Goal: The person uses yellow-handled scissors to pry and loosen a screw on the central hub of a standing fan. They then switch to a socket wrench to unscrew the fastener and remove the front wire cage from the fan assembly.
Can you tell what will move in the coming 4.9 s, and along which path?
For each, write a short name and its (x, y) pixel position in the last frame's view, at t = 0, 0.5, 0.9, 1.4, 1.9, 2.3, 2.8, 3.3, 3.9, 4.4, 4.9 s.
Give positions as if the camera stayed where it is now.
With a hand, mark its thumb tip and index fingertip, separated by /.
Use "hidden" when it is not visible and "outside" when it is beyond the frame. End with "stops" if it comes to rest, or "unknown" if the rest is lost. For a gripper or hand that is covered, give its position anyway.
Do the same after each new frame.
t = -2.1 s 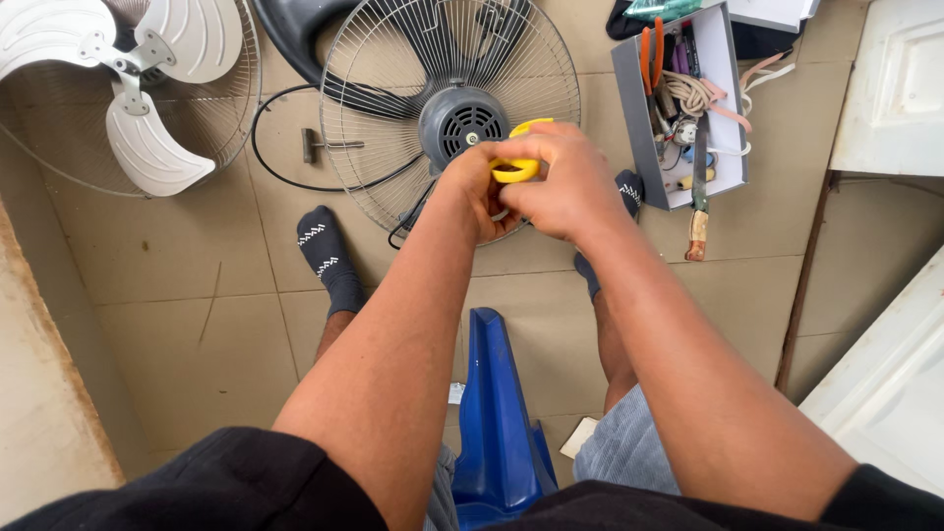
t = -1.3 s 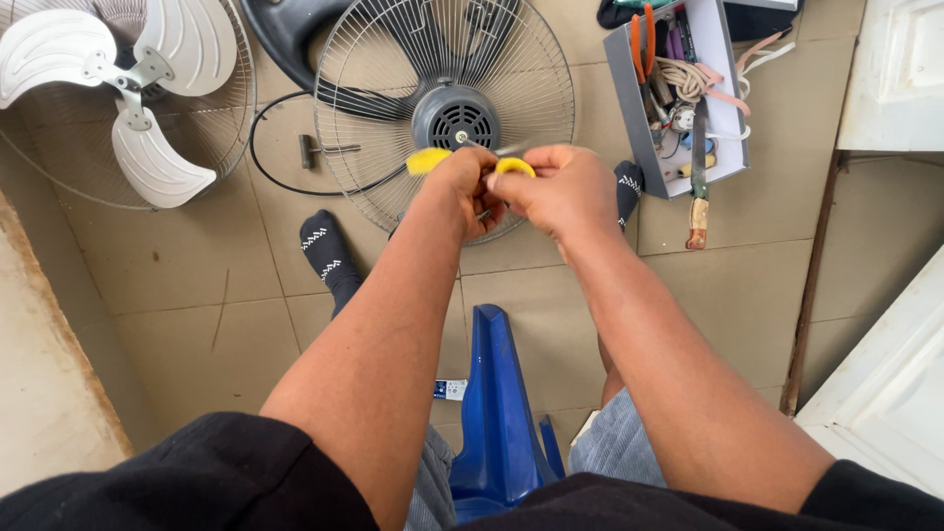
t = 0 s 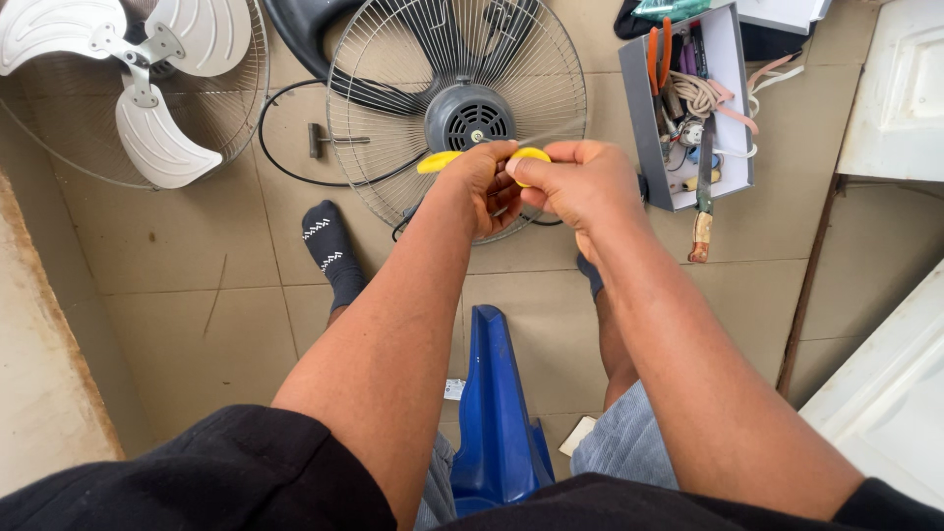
yellow-handled scissors: (504, 156) (512, 157) (501, 154) (496, 153) (522, 156) (504, 169) (484, 158) (524, 144) (514, 154) (511, 172) (518, 151)
right hand: (515, 160)/(531, 154) (531, 124)/(527, 162) (499, 142)/(508, 176) (520, 138)/(528, 154) (532, 174)/(505, 139) (519, 154)/(514, 194) (516, 203)/(511, 170) (519, 153)/(540, 137) (513, 159)/(525, 167) (501, 198)/(505, 151) (527, 176)/(532, 134)

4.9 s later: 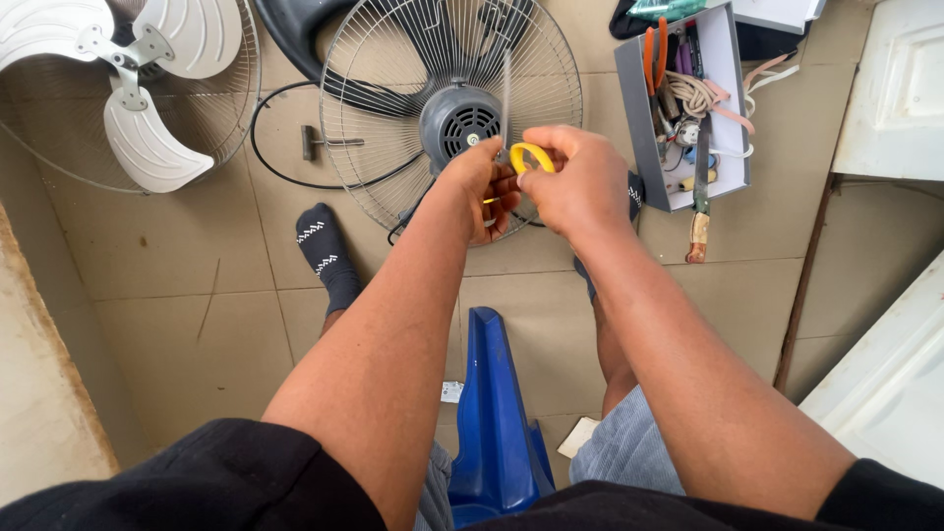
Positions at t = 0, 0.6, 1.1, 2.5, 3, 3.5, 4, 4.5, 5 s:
yellow-handled scissors: (518, 153) (510, 149) (471, 146) (477, 178) (460, 181) (394, 170) (407, 160) (402, 146) (458, 173)
left hand: (498, 141)/(514, 170) (505, 157)/(518, 176) (522, 144)/(526, 160) (485, 182)/(503, 194) (471, 199)/(486, 209) (402, 182)/(423, 188) (416, 175)/(435, 181) (411, 159)/(429, 164) (464, 181)/(479, 194)
right hand: (526, 178)/(531, 136) (498, 192)/(500, 180) (513, 147)/(508, 182) (536, 126)/(537, 131) (509, 161)/(504, 166) (491, 136)/(504, 137) (495, 125)/(503, 123) (492, 131)/(500, 131) (521, 183)/(515, 199)

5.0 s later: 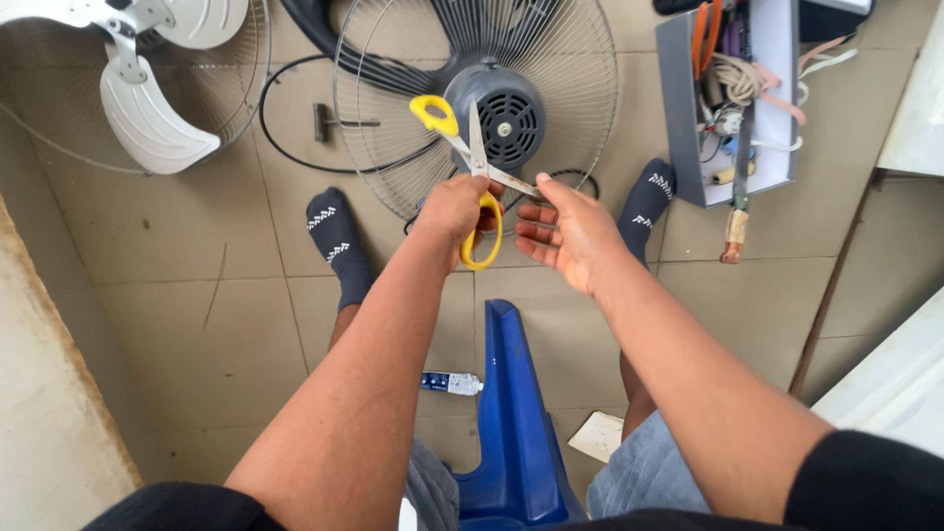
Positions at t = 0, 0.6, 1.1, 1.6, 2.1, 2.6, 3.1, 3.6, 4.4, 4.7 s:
yellow-handled scissors: (478, 170) (511, 178) (515, 175) (514, 177) (514, 172) (512, 170) (512, 170) (512, 168) (516, 169) (523, 162)
left hand: (484, 178)/(499, 191) (522, 195)/(536, 200) (525, 187)/(540, 193) (525, 188)/(539, 196) (524, 186)/(540, 192) (524, 184)/(538, 190) (521, 180)/(539, 187) (522, 179)/(538, 186) (527, 178)/(542, 186) (532, 157)/(548, 161)
right hand: (544, 181)/(537, 197) (545, 227)/(538, 237) (546, 223)/(542, 227) (548, 225)/(542, 230) (547, 222)/(541, 228) (546, 214)/(540, 223) (544, 209)/(538, 220) (545, 212)/(538, 220) (544, 209)/(539, 220) (556, 178)/(556, 187)

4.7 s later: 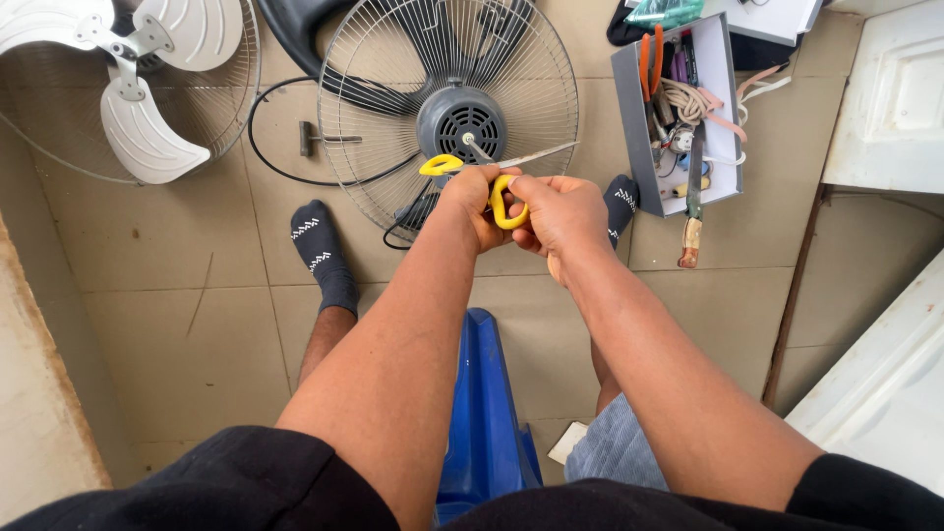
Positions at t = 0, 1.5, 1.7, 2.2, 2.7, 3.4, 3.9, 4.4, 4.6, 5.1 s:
yellow-handled scissors: (490, 171) (426, 152) (377, 119) (377, 119) (348, 87) (337, 114) (468, 223) (503, 230) (503, 229) (500, 245)
left hand: (500, 167)/(514, 171) (472, 193)/(461, 202) (407, 176)/(382, 170) (345, 117)/(337, 108) (311, 116)/(309, 107) (318, 119)/(329, 134) (462, 221)/(456, 236) (498, 229)/(496, 240) (503, 235)/(501, 243) (499, 253)/(502, 256)
right hand: (515, 185)/(516, 194) (487, 207)/(527, 145) (462, 120)/(480, 46) (378, 140)/(381, 127) (363, 90)/(379, 53) (354, 101)/(347, 106) (520, 229)/(505, 212) (491, 270)/(487, 257) (519, 243)/(518, 240) (509, 267)/(491, 258)

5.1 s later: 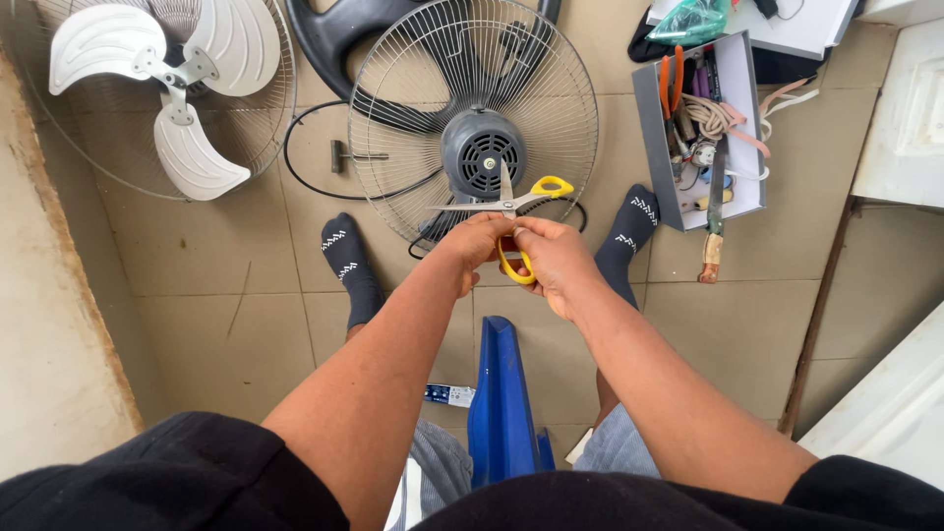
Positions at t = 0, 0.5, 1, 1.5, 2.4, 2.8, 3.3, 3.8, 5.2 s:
yellow-handled scissors: (507, 207) (501, 208) (503, 208) (503, 204) (502, 204) (502, 203) (502, 206) (504, 202) (479, 142)
left hand: (511, 223)/(515, 228) (509, 223)/(513, 228) (509, 225)/(513, 230) (508, 223)/(515, 226) (510, 222)/(515, 225) (507, 222)/(514, 225) (511, 224)/(515, 228) (506, 218)/(508, 223) (509, 171)/(510, 192)
right hand: (518, 233)/(502, 225) (514, 233)/(499, 227) (515, 234)/(504, 226) (516, 233)/(506, 222) (515, 232)/(506, 221) (515, 231)/(505, 222) (517, 233)/(508, 226) (512, 223)/(499, 223) (486, 155)/(509, 141)

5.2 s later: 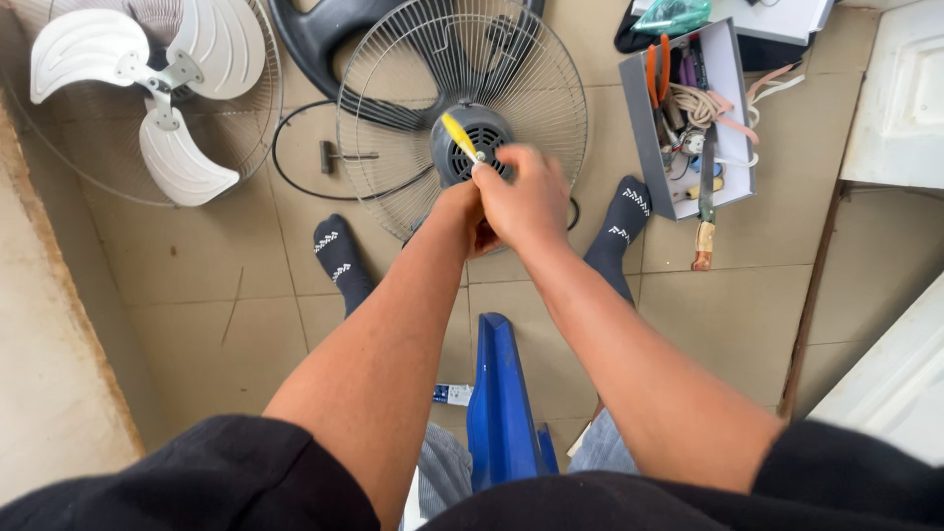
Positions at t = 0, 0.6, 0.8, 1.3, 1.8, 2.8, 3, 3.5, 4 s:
yellow-handled scissors: (472, 153) (526, 191) (500, 214) (485, 194) (509, 194) (508, 202) (491, 177) (509, 196) (506, 210)
left hand: (502, 177)/(504, 199) (504, 175)/(496, 212) (492, 201)/(493, 218) (485, 198)/(498, 232) (504, 196)/(502, 208) (506, 215)/(510, 244) (499, 197)/(485, 234) (499, 199)/(501, 209) (497, 193)/(498, 203)
right hand: (480, 166)/(503, 150) (509, 227)/(497, 215) (480, 241)/(493, 237) (523, 231)/(507, 202) (505, 220)/(507, 224) (519, 249)/(521, 251) (522, 242)/(518, 234) (503, 212)/(500, 225) (482, 236)/(512, 178)

